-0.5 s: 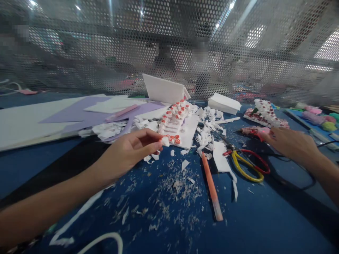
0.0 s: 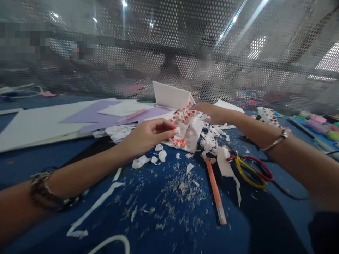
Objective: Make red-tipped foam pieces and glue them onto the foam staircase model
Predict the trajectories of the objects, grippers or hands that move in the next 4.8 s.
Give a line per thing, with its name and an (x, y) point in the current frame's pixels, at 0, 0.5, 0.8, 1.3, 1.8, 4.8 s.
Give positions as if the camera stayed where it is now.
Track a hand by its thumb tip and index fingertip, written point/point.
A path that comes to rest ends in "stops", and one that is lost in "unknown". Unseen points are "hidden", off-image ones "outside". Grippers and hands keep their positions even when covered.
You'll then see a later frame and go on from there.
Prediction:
small red-tipped foam piece: (177, 131) (169, 124) (165, 124) (174, 133) (171, 134) (168, 139)
foam staircase model with red-tipped pieces: (186, 130) (186, 129) (186, 129) (187, 134) (182, 138) (185, 133)
left hand: (178, 132)/(176, 131) (169, 124)/(168, 124) (167, 125)/(165, 123) (173, 137)/(172, 134) (171, 136)/(169, 134) (166, 145)/(165, 146)

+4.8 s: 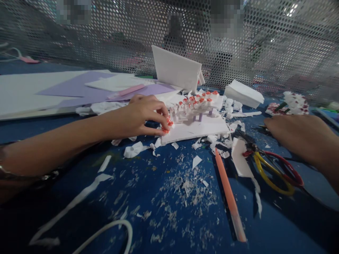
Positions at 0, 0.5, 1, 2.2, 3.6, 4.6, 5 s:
left hand: (167, 132)/(166, 132) (167, 135)/(167, 132) (161, 127)/(166, 130) (158, 129)/(166, 132) (154, 127)/(169, 129) (154, 129)/(163, 136) (154, 131)/(164, 135)

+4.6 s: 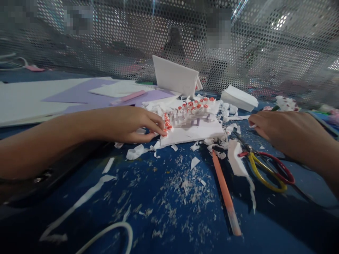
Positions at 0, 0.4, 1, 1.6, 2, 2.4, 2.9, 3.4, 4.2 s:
left hand: (155, 133)/(164, 139) (155, 134)/(164, 138) (155, 137)/(163, 137) (149, 136)/(162, 137) (146, 134)/(162, 137) (146, 135)/(163, 137) (134, 66)/(174, 102) (162, 119)/(149, 124) (184, 156)/(180, 162)
right hand: (263, 127)/(260, 130) (263, 128)/(259, 130) (255, 132)/(253, 136) (257, 132)/(255, 137) unknown

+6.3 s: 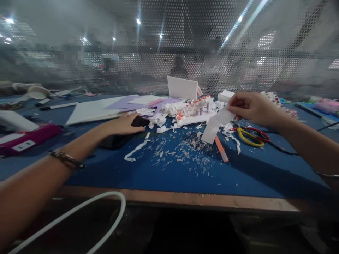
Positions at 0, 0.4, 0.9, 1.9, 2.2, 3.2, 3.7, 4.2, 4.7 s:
wide white strip: (216, 123) (217, 118) (186, 89) (197, 142) (197, 146) (198, 143) stops
black smartphone: (124, 133) (119, 134) (116, 137) stops
left hand: (144, 128)/(144, 114) (146, 118)/(138, 103) (190, 86)/(188, 79) (186, 148)/(193, 144) (189, 154)/(197, 144) (115, 128)/(122, 114) (114, 135)/(115, 123) (114, 136)/(117, 124) (125, 119)/(126, 120)
right hand: (228, 110)/(231, 111) (232, 100)/(234, 101) (191, 74)/(197, 75) (201, 154)/(202, 157) (200, 163)/(199, 162) (195, 158)/(198, 158) stops

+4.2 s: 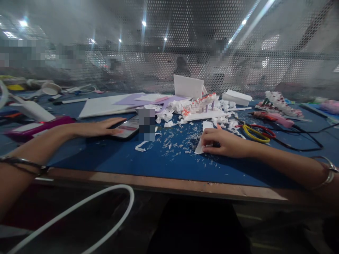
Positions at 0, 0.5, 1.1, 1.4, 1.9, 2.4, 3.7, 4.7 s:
wide white strip: (204, 137) (205, 135) (204, 141) (203, 141) (204, 141) (205, 140) (203, 146) (203, 148)
left hand: (124, 129)/(126, 118) (136, 112)/(136, 114) (210, 127)/(205, 133) (208, 129)/(203, 136) (208, 130)/(205, 135) (202, 140)/(206, 138) (208, 161)/(207, 140) (197, 167)/(213, 137)
right hand: (204, 150)/(206, 151) (205, 151)/(205, 151) (210, 152)/(208, 153) (210, 152)/(209, 153) (210, 152)/(209, 152) (210, 152)/(209, 153) (207, 156)/(211, 156) (208, 166)/(208, 161)

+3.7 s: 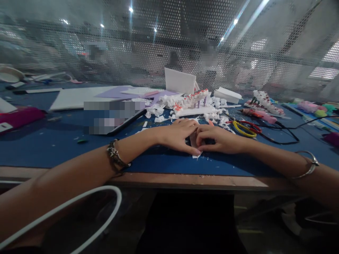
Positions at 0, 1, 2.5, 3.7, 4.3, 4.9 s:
wide white strip: (195, 140) (194, 143) (194, 128) stops
left hand: (200, 155)/(199, 135) (189, 162)/(204, 133) (193, 148)/(187, 152) (196, 153)/(192, 151) (195, 148)/(192, 150) (193, 148)/(192, 148)
right hand: (198, 150)/(202, 150) (199, 160)/(200, 155) (199, 149)/(203, 149) (201, 150)/(200, 151) stops

